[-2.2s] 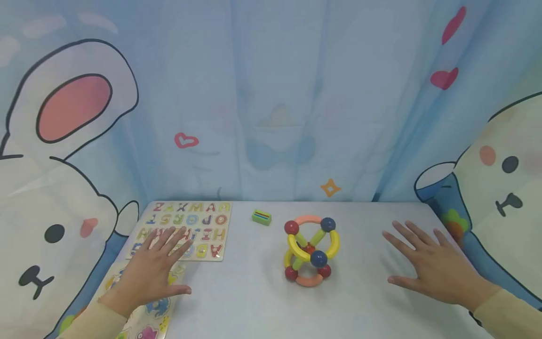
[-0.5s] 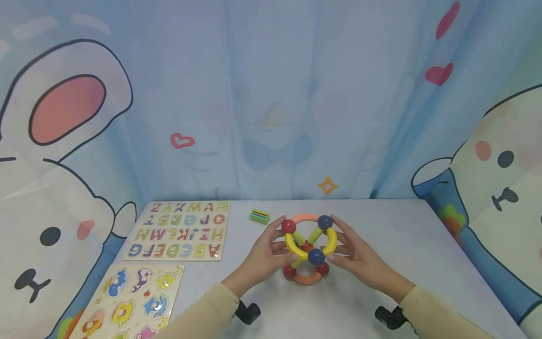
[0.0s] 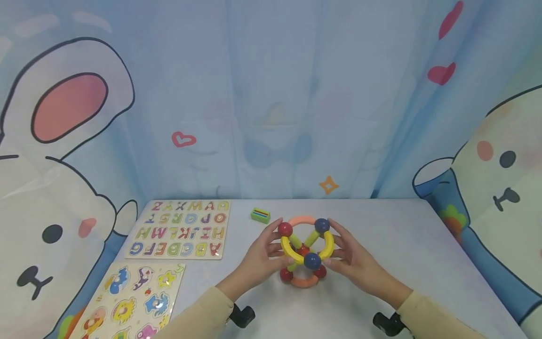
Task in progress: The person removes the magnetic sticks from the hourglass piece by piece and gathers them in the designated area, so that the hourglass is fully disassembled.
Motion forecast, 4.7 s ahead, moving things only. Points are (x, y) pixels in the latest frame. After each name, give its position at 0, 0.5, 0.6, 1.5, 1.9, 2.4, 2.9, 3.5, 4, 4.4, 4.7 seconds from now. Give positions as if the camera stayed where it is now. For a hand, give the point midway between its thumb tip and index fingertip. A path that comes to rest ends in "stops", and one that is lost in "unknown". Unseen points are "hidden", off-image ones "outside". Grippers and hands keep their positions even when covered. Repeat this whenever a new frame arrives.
magnetic stick-and-ball hourglass: (304, 252) (291, 263) stops
yellow curved magnetic stick: (290, 251) (278, 265) (278, 265) (281, 267) (281, 268) (286, 273) (286, 274) (287, 274) (283, 275) (280, 279) (278, 282)
red magnetic ball: (285, 229) (271, 241) stops
orange curved magnetic stick: (302, 219) (288, 229) stops
left hand: (304, 236) (291, 247) (291, 248) (294, 262) (299, 266) (309, 272) (313, 273) (313, 272) (306, 273) (305, 278) (302, 282)
right hand: (336, 237) (324, 246) (323, 247) (326, 252) (329, 257) (318, 266) (317, 270) stops

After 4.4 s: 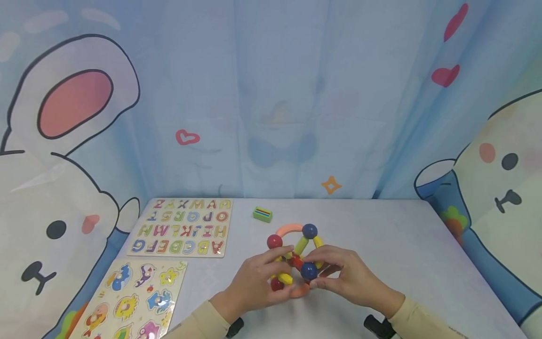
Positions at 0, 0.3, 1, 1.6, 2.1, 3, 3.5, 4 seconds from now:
yellow curved magnetic stick: (284, 278) (281, 280) (239, 288) (233, 294) (223, 297) (220, 304) stops
left hand: (308, 277) (305, 280) (264, 289) (256, 303) (248, 296) (303, 242) stops
right hand: (319, 269) (319, 269) (319, 269) (320, 269) (321, 267) (328, 252) (329, 248) (329, 247)

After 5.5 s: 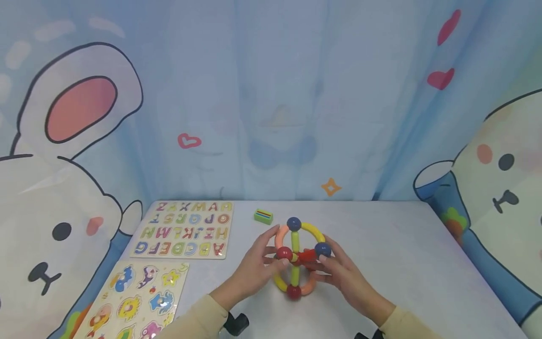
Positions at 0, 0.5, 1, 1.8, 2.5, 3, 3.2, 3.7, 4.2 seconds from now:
red magnetic ball: (285, 254) (286, 255) (294, 256) (298, 256) stops
orange curved magnetic stick: (280, 235) (280, 237) (281, 242) (280, 246) (280, 252) stops
left hand: (300, 240) (301, 240) (302, 243) (302, 240) (302, 251) (302, 253) stops
right hand: (329, 239) (329, 238) (325, 236) (321, 236) (316, 234) (321, 250) (308, 257) stops

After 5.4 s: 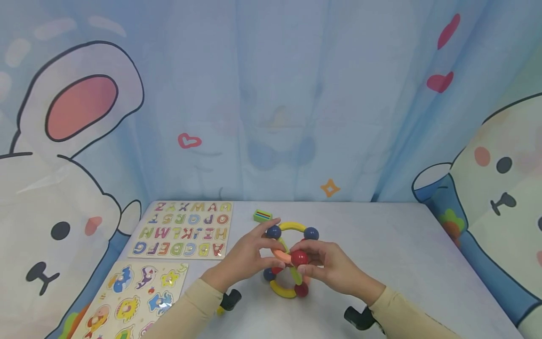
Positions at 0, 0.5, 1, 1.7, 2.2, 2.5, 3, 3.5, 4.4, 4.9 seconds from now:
red magnetic ball: (299, 258) (300, 257) (300, 257) (300, 259) (303, 255) (327, 254) (350, 257) stops
right hand: (307, 257) (307, 256) (308, 255) (307, 258) (311, 252) (333, 252) (359, 255) (361, 254) (348, 233) (319, 225)

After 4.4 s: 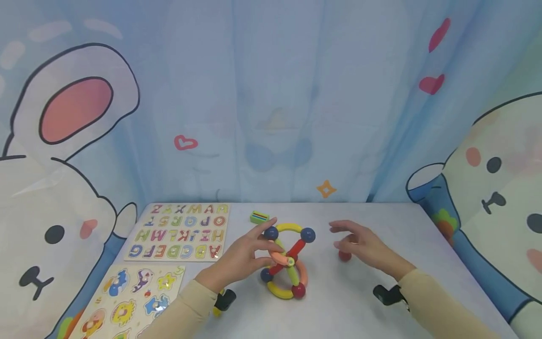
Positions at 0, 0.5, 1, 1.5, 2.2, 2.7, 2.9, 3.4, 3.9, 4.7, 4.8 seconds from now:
yellow curved magnetic stick: (217, 311) (217, 311) (217, 311) (217, 311) (217, 311) (217, 311) (217, 311) (217, 311) (211, 308) (205, 306) (205, 313)
orange curved magnetic stick: (279, 258) (279, 258) (279, 257) (279, 258) (278, 262) (260, 279) (244, 290) (229, 304) (227, 309) (212, 307) (215, 315)
left hand: (295, 255) (295, 255) (297, 257) (296, 257) (296, 263) (279, 279) (265, 288) (250, 303) (250, 309) (239, 301) (255, 272)
right hand: (344, 233) (315, 226) stops

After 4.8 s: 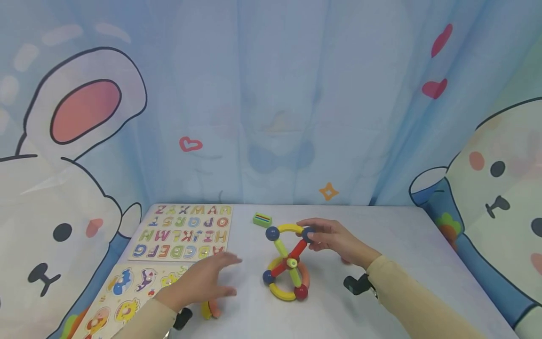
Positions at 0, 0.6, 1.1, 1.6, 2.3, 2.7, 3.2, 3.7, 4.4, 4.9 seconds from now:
left hand: (257, 273) (300, 240) (299, 241) (298, 241) (297, 241) (296, 246) (294, 249) (290, 237) (288, 240) (289, 242)
right hand: (316, 229) (316, 230) (317, 240) (312, 251) (310, 256) (307, 256) (309, 254) (312, 258) stops

